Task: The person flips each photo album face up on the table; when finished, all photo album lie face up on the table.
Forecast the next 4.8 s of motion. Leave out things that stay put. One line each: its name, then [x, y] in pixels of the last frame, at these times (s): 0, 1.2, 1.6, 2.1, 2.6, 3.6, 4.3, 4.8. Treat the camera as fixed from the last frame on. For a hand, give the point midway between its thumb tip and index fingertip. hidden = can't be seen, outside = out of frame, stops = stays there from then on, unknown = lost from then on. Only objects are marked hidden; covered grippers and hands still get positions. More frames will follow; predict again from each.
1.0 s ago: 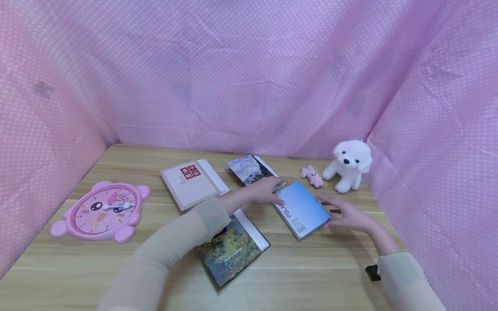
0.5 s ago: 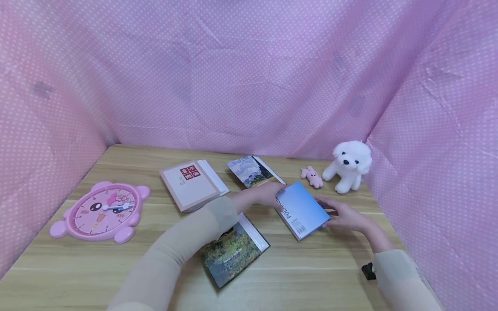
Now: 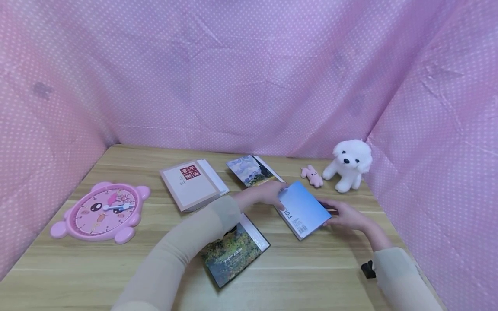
left hand: [287, 198] [291, 192] [291, 189] [290, 185] [289, 184] [285, 187] [283, 192] [277, 197]
right hand: [319, 213] [323, 207] [323, 205] [323, 205] [322, 208] [312, 217] [311, 220] [307, 224]

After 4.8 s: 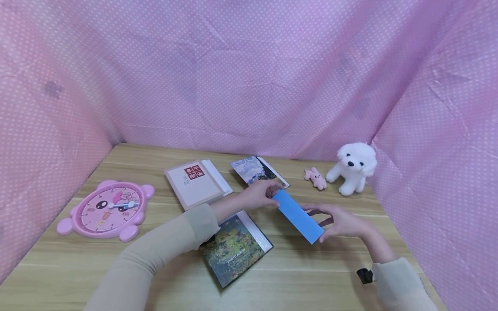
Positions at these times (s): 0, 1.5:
left hand: [281, 199] [268, 216]
right hand: [311, 226] [300, 235]

